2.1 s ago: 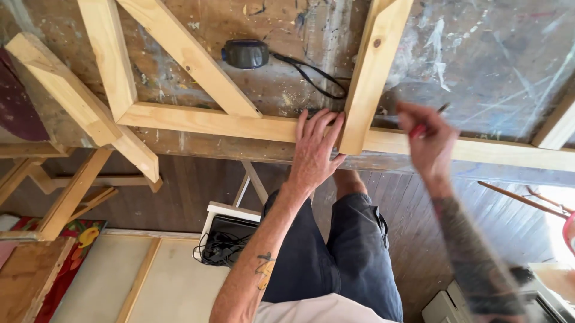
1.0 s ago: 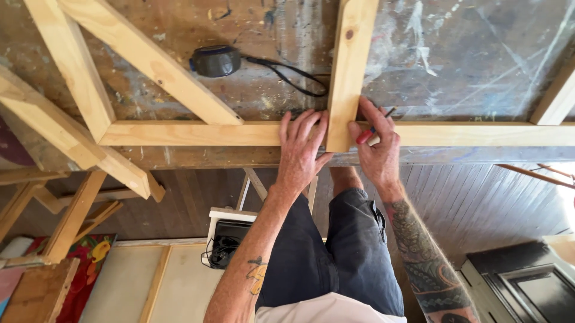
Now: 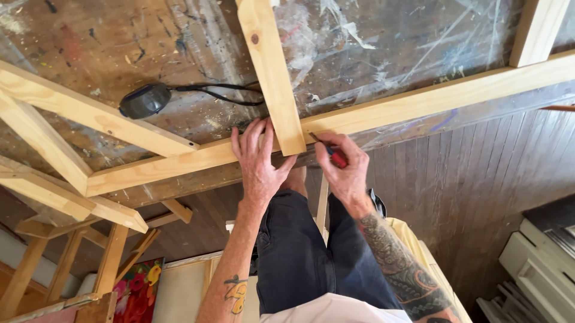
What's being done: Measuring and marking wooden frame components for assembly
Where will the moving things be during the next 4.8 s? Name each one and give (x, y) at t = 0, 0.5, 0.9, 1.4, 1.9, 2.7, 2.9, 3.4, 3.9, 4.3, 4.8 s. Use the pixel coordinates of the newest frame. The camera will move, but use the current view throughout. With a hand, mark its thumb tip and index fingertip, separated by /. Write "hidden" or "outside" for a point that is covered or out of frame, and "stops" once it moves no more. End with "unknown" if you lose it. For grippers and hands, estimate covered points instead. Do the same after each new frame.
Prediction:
short pine offcut with angled end: (272, 74) (270, 74) (271, 74) (273, 74) (275, 71) (273, 65) (272, 65) (276, 64) (259, 68) (256, 128) (523, 57)
red marking pen: (332, 152) (323, 148) (324, 147) (324, 148) (347, 167) (263, 127) (263, 125) (321, 59) (357, 136) (382, 157) outside
left hand: (298, 152)/(272, 120) (295, 152)/(272, 122) (297, 151)/(272, 121) (297, 149)/(273, 119) (296, 152)/(272, 122) (301, 170)/(296, 154) (299, 170)/(296, 153) (315, 169)/(297, 148) (287, 104)/(235, 74) (292, 170)/(248, 139) (531, 92)/(491, 50)
right hand: (317, 142)/(319, 135) (310, 141)/(316, 136) (311, 139)/(315, 135) (312, 140)/(316, 135) (328, 163)/(331, 153) (261, 139)/(271, 129) (263, 134)/(272, 126) (304, 68)/(313, 79) (349, 133)/(347, 145) (372, 156)/(375, 162) (539, 112)/(560, 98)

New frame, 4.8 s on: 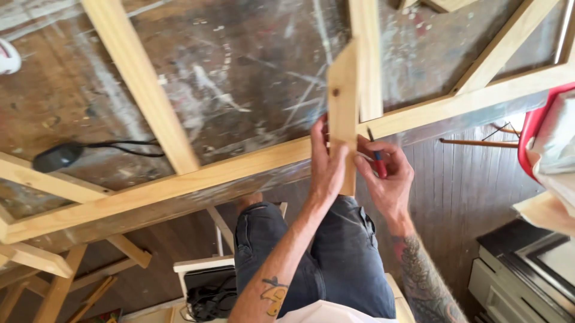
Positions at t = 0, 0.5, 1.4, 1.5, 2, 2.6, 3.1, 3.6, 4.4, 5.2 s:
short pine offcut with angled end: (342, 117) (346, 108) (360, 107) (358, 117) (352, 114) (348, 82) (368, 2) stops
red marking pen: (377, 157) (412, 102) (407, 105) (416, 106) (385, 101) (390, 100) (382, 100) stops
long pine cross brace: (366, 45) (366, 45) (363, 13) outside outside outside outside outside outside outside
left hand: (350, 142)/(325, 111) (363, 128)/(340, 110) (369, 130)/(346, 111) (371, 130)/(345, 115) (368, 133)/(347, 118) (370, 104)/(347, 82) (381, 21)/(353, 2) (380, 24)/(357, 7) stops
right hand: (353, 157)/(365, 146) (392, 100)/(391, 91) (393, 105)/(392, 96) (402, 97)/(395, 87) (360, 118)/(382, 74) (360, 113)/(382, 73) (355, 108)/(377, 71) (358, 106)/(380, 73) stops

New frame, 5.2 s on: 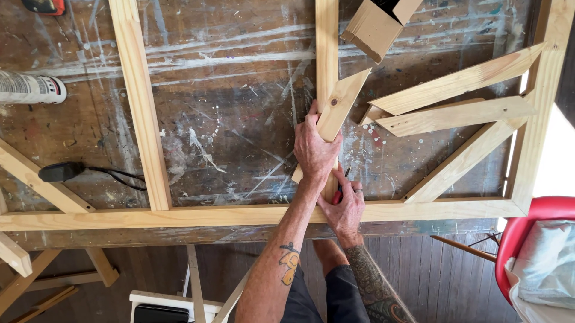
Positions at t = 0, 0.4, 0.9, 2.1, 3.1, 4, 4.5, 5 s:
short pine offcut with angled end: (333, 119) (333, 121) (316, 162) (332, 181) (328, 172) stops
red marking pen: (340, 192) (340, 192) (376, 209) (368, 216) (364, 207) stops
long pine cross brace: (327, 58) (327, 59) (328, 116) stops
left hand: (339, 133)/(323, 119) (339, 134)/(322, 120) (327, 185)/(303, 170) (343, 200)/(321, 184) (327, 199)/(317, 185) stops
right hand: (318, 190)/(335, 172) (318, 191)/(334, 173) (351, 208)/(353, 202) (349, 211)/(352, 206) (346, 205)/(348, 203) stops

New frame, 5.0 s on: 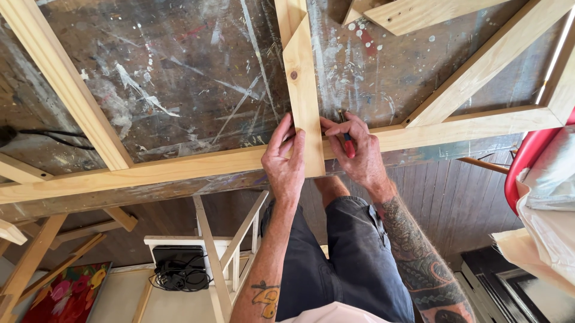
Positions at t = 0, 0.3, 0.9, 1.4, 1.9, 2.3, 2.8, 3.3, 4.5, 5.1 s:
short pine offcut with angled end: (304, 98) (304, 98) (304, 98) (305, 98) (304, 98) (305, 97) (306, 97) (315, 92) (309, 100) (315, 96)
red marking pen: (348, 141) (347, 140) (347, 139) (349, 141) (349, 166) (350, 157) (372, 152) (323, 146) (288, 152) (298, 151)
left hand: (305, 135)/(290, 117) (304, 134)/(289, 116) (305, 134)/(291, 116) (305, 133)/(289, 114) (304, 132)/(290, 113) (305, 131)/(292, 112) (308, 130)/(294, 107) (312, 125)/(301, 106) (295, 129)/(290, 108) (313, 132)/(291, 89)
right hand: (330, 138)/(328, 133) (332, 138)/(329, 135) (333, 138)/(329, 134) (331, 137)/(329, 132) (336, 160)/(340, 152) (336, 152)/(340, 146) (352, 151)/(358, 144) (307, 156)/(310, 148) (285, 162)/(293, 152) (286, 160)/(289, 154)

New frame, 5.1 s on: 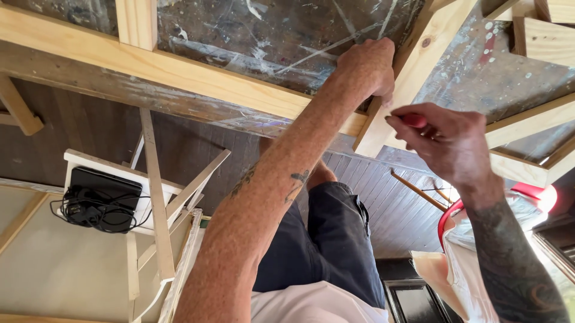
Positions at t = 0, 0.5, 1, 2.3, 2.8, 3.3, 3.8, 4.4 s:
short pine offcut with angled end: (414, 72) (417, 77) (517, 153) outside hidden hidden hidden hidden
red marking pen: (411, 119) (413, 138) (506, 253) hidden hidden hidden hidden hidden
left hand: (392, 108)/(384, 53) (394, 102)/(387, 82) (497, 219)/(482, 176) outside unknown
right hand: (390, 124)/(393, 118) (408, 127)/(399, 129) (494, 249)/(480, 250) outside outside unknown

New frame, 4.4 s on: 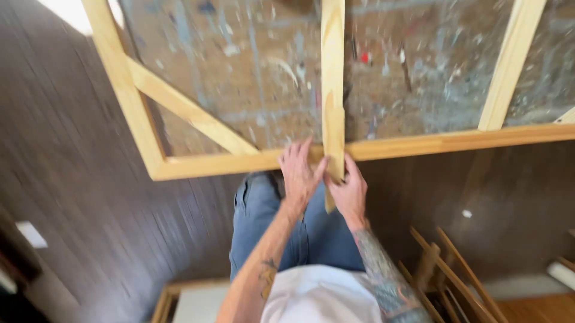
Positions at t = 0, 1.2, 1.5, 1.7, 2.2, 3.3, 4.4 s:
short pine offcut with angled end: (334, 157) (333, 142) stops
right hand: (323, 168)/(341, 145) (339, 141)/(347, 127) (342, 141)/(349, 127) (344, 142)/(351, 128) (341, 140)/(347, 128) stops

